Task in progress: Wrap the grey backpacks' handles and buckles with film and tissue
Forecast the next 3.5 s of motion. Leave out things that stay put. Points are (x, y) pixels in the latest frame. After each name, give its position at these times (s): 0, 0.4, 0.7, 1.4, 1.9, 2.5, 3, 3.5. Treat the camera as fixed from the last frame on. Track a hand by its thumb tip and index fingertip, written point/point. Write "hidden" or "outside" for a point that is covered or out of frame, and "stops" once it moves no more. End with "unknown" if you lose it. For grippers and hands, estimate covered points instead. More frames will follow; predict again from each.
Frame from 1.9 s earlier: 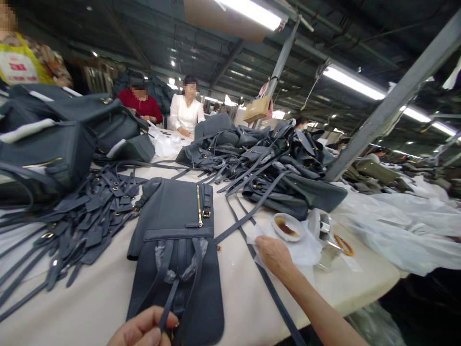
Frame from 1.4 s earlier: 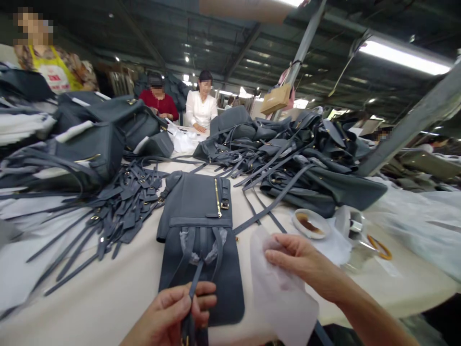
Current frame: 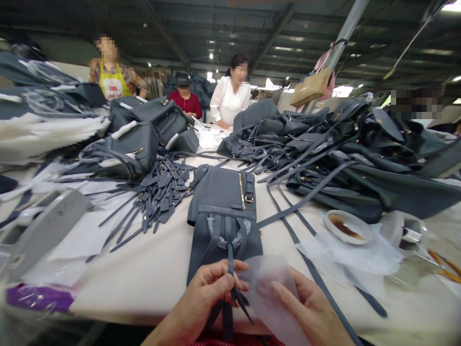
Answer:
white tissue sheet: (272, 296) (285, 288) (272, 304) (237, 287) (236, 287) (239, 287) (249, 291) (251, 286)
left hand: (238, 277)/(246, 278) (238, 273)/(239, 292) (244, 276)/(238, 283) (232, 297)/(224, 300) (222, 289)/(218, 301) (246, 269)/(254, 270) (248, 268)/(250, 274) (248, 263)/(248, 273)
right hand: (270, 282)/(262, 279) (286, 276)/(279, 268) (278, 294)/(267, 282) (246, 279)/(237, 274) (237, 279)/(236, 260) (240, 280)/(246, 258) (249, 304)/(249, 279) unknown

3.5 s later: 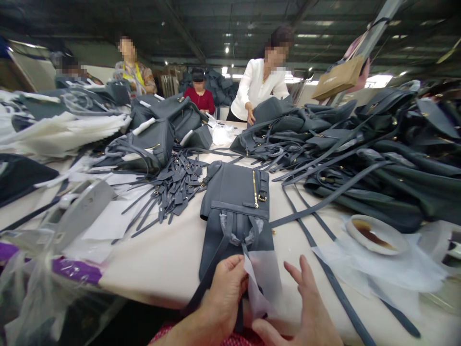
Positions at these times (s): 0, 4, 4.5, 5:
white tissue sheet: (262, 283) (262, 284) (262, 291) (250, 298)
left hand: (260, 260)/(259, 270) (253, 284)/(264, 269) (250, 263)/(256, 260) (252, 263)/(251, 273)

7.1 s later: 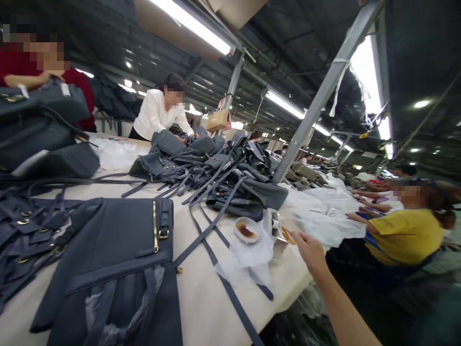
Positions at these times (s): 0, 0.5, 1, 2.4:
grey backpack with film-wrapped handle: hidden hidden (124, 297) (114, 300)
piece of clear tape: hidden (282, 239) (256, 278) outside
right hand: (289, 229)/(289, 233) (285, 233)/(286, 235) (255, 277)/(256, 286) outside

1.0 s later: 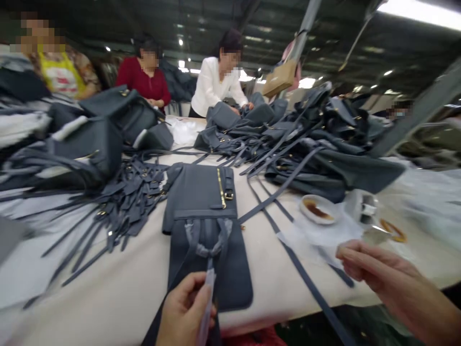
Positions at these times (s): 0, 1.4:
white tissue sheet: (207, 303) (195, 329)
piece of clear tape: (334, 254) (204, 287)
left hand: (212, 282)/(210, 283) (205, 296)/(207, 295)
right hand: (334, 252)/(331, 262) (200, 284)/(210, 293)

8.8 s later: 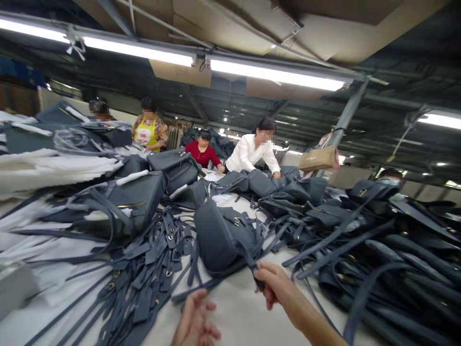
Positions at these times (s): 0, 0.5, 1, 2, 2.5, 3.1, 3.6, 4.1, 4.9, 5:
grey backpack with gold clasp: (225, 238) (232, 265) (243, 306) (240, 345) outside (220, 337) (222, 332) (227, 327) (236, 343) (233, 342)
left hand: (197, 297)/(202, 288) outside/(197, 284) (183, 306)/(182, 266) unknown

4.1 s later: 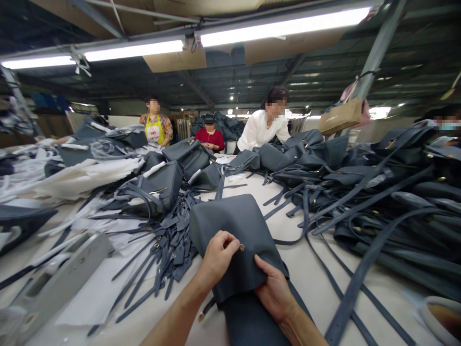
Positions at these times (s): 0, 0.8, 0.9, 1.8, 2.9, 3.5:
grey backpack with gold clasp: (236, 254) (245, 264) (243, 264) (246, 282) (221, 269) (213, 255)
left hand: (236, 243)/(238, 248) (248, 332)/(235, 317) outside outside (243, 287)/(252, 284) (261, 304)/(250, 297)
right hand: (254, 255)/(249, 253) (256, 254)/(255, 251) (257, 254)/(255, 251) outside (266, 295)/(273, 315) (258, 270)/(242, 287)

